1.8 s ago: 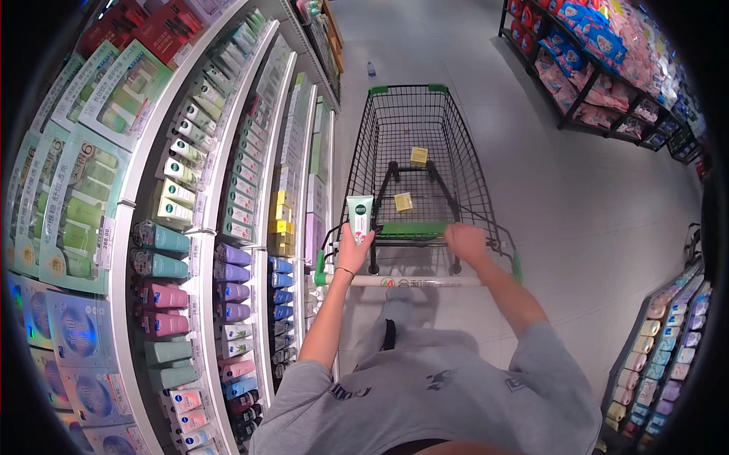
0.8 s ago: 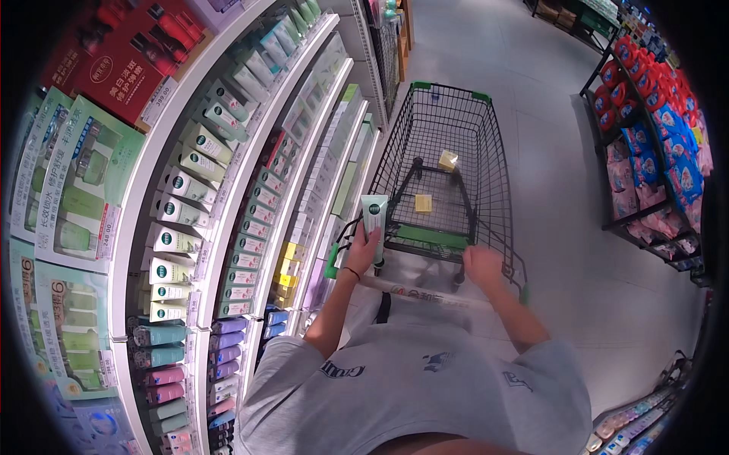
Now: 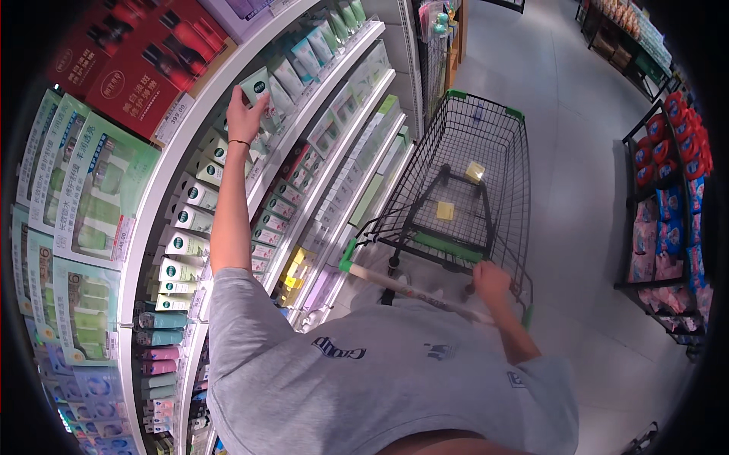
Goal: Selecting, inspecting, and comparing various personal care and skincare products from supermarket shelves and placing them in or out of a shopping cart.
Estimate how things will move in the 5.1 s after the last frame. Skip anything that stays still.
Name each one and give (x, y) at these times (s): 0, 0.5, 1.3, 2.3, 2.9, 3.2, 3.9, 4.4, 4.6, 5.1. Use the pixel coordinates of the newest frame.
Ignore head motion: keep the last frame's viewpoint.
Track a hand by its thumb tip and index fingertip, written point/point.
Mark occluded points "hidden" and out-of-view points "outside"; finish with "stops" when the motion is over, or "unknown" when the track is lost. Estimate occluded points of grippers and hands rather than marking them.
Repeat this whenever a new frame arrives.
black wire shopping cart with green trim: (460, 199) (457, 193) (458, 189) (459, 187) (456, 189) (455, 191) (447, 210) (446, 248) (442, 267) (410, 325)
left hand: (268, 92)/(255, 91) (263, 96)/(252, 84) (262, 105)/(248, 94) (258, 103)/(247, 98) (358, 182)/(355, 169) (398, 246)/(396, 232) (393, 262)/(388, 251) (376, 285)/(369, 274) (370, 302)/(363, 291) (352, 357)/(345, 346)
right hand: (478, 266)/(482, 271) (476, 262)/(479, 267) (475, 259)/(479, 264) (475, 256)/(478, 261) (475, 259)/(478, 265) (476, 260)/(479, 267) (465, 286)/(468, 291) (448, 310)/(451, 314) (441, 326)/(445, 330) (419, 380)/(423, 380)

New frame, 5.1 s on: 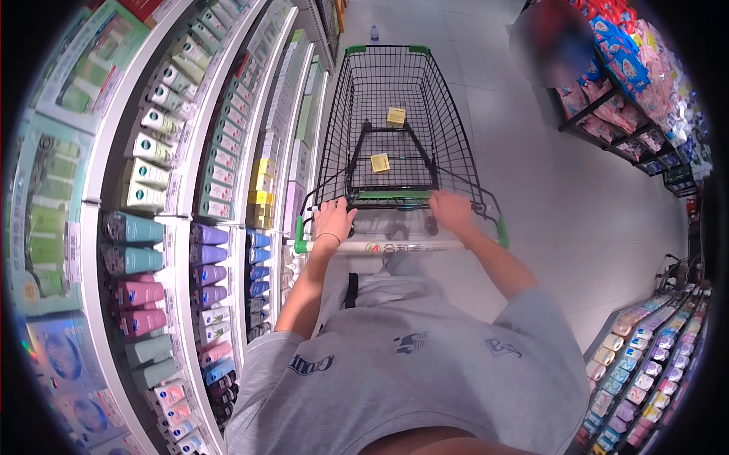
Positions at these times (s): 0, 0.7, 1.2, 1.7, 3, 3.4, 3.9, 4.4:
black wire shopping cart with green trim: (393, 146) (378, 263) (380, 350) (371, 403) outside outside stops
small yellow frog-print box: (379, 163) (379, 163) (379, 163) (379, 163) (379, 163) (379, 163) (357, 427) (359, 439)
small yellow frog-print box: (395, 117) (395, 117) (395, 117) (395, 117) (395, 117) (395, 117) (368, 409) (375, 422)
left hand: (355, 211)/(342, 207) (351, 313)/(340, 306) (350, 374)/(340, 367) (359, 416)/(349, 412) outside outside (360, 433)/(364, 426) (361, 445)/(354, 435)
right hand: (432, 197)/(436, 202) (429, 303)/(435, 303) (422, 365)/(427, 361) (422, 409)/(425, 403) outside outside (372, 418)/(373, 410) (373, 428)/(384, 419)

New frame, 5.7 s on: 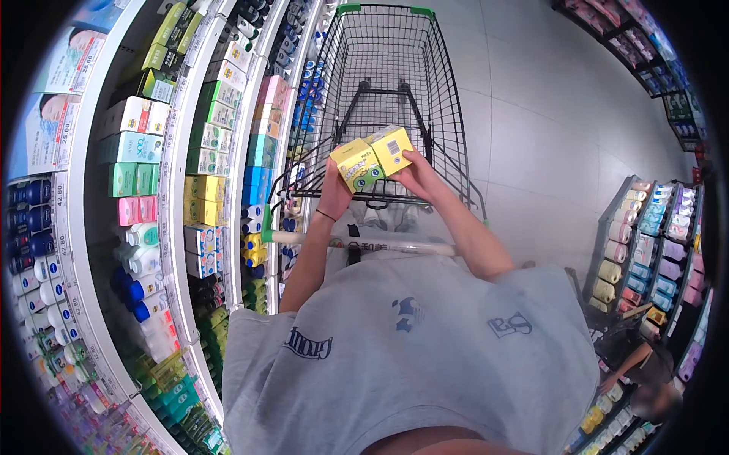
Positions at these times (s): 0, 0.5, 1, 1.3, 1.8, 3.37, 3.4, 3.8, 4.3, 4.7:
small yellow frog-print box: (357, 165) (357, 164) (357, 161) (358, 161) (357, 159) (370, 156) (368, 156) (370, 169) (345, 190) (341, 202)
small yellow frog-print box: (391, 149) (401, 137) (403, 148) (400, 140) (398, 148) (402, 131) (400, 131) (409, 134) (386, 138) (380, 146)
left hand: (330, 158)/(344, 145) (329, 146)/(351, 140) (330, 143)/(351, 137) (329, 142)/(350, 137) (327, 143)/(349, 137) (337, 145)/(348, 140) (336, 145)/(346, 140) (349, 154)/(353, 151) (338, 174)/(332, 174) (354, 189)/(342, 160)
right hand: (403, 151)/(392, 138) (422, 130)/(396, 128) (418, 132)/(392, 135) (417, 131)/(395, 133) (410, 133)/(394, 132) (404, 143)/(411, 128) (403, 144)/(410, 128) (397, 157)/(410, 136) (374, 169)/(387, 136) (372, 178)/(381, 137)

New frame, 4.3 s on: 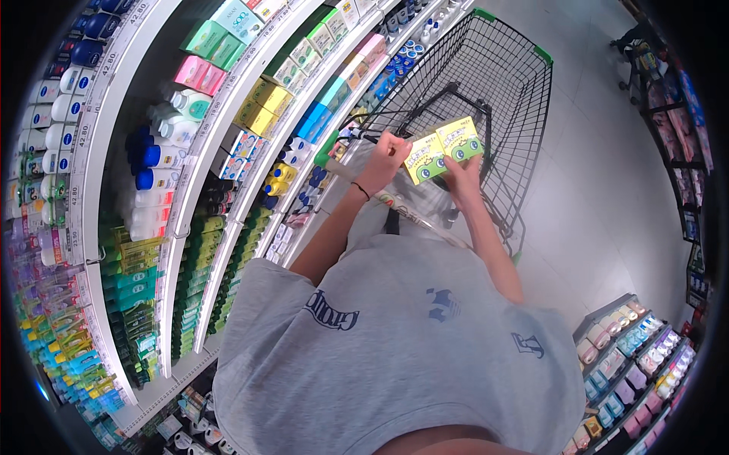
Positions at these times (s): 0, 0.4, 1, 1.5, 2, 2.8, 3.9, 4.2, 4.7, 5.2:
small yellow frog-print box: (425, 159) (418, 168) (332, 107) (268, 101) (265, 115) (256, 119) stops
small yellow frog-print box: (459, 140) (451, 143) (453, 146) (454, 147) (456, 148) (424, 149) (274, 96) stops
left hand: (409, 146)/(402, 144) (418, 167)/(419, 136) (342, 120)/(337, 86) (281, 113)/(272, 87) (266, 118)/(257, 99) (342, 128)/(323, 103) (280, 110)/(259, 90) (277, 105)/(258, 101) (271, 106)/(258, 106) (333, 225)/(332, 218)
right hand: (443, 159)/(464, 138) (437, 166)/(460, 136) (447, 162)/(458, 143) (447, 162)/(461, 144) (449, 164)/(463, 146) (420, 170)/(444, 131) (414, 169)/(414, 154) stops

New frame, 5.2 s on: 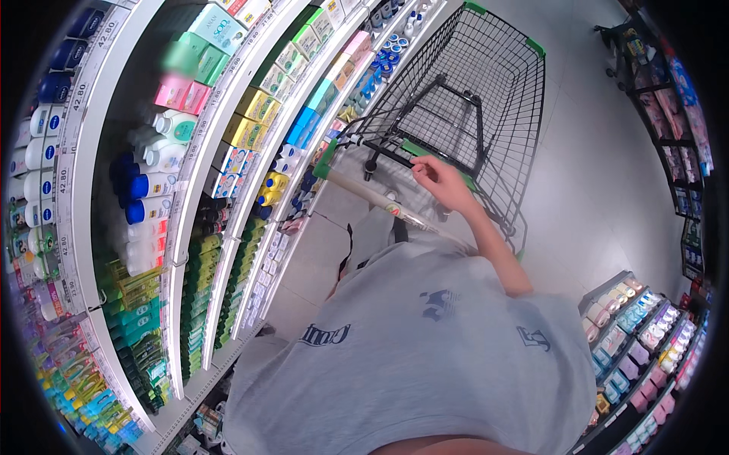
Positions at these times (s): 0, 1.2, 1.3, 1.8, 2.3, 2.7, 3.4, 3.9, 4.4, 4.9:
black smartphone: hidden hidden hidden hidden (321, 317) (314, 281) (322, 263) (325, 260) hidden hidden
left hand: (333, 235)/(331, 228) (368, 151)/(372, 140) (360, 162)/(365, 150) (325, 271)/(332, 258) (328, 314)/(339, 308) (300, 278)/(324, 276) (308, 262)/(331, 252) (306, 255)/(333, 249) (354, 271)/(351, 261) (370, 279)/(362, 265)

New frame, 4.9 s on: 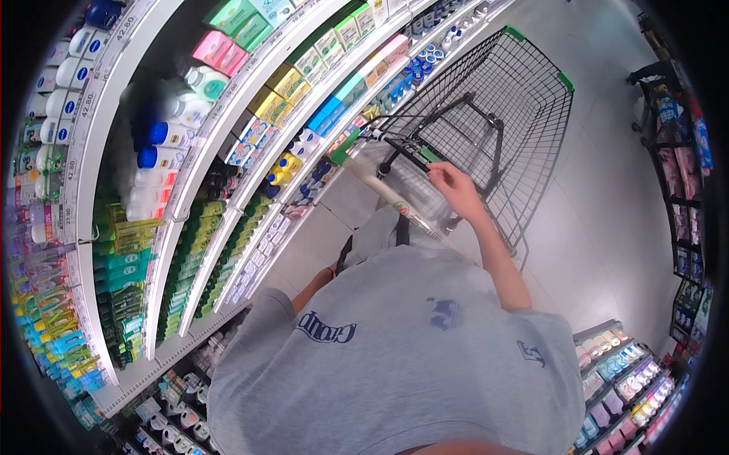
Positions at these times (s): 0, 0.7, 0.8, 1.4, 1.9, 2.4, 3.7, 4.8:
black wire shopping cart with green trim: (469, 132) (469, 132) (469, 132) (472, 136) (471, 140) (467, 135) (480, 124) (503, 104)
left hand: (363, 273)/(359, 258) (352, 278)/(347, 257) (350, 277)/(345, 255) (317, 257)/(317, 232) (307, 232)/(312, 206) (320, 218)/(324, 192) (389, 182)/(418, 165) (431, 124)/(448, 115)
right hand: (432, 177)/(430, 170) (429, 179)/(427, 170) (432, 178)/(430, 169) (457, 204)/(462, 189) (467, 279)/(476, 272) (465, 275)/(473, 267) (493, 260)/(508, 224) (525, 214)/(530, 195)

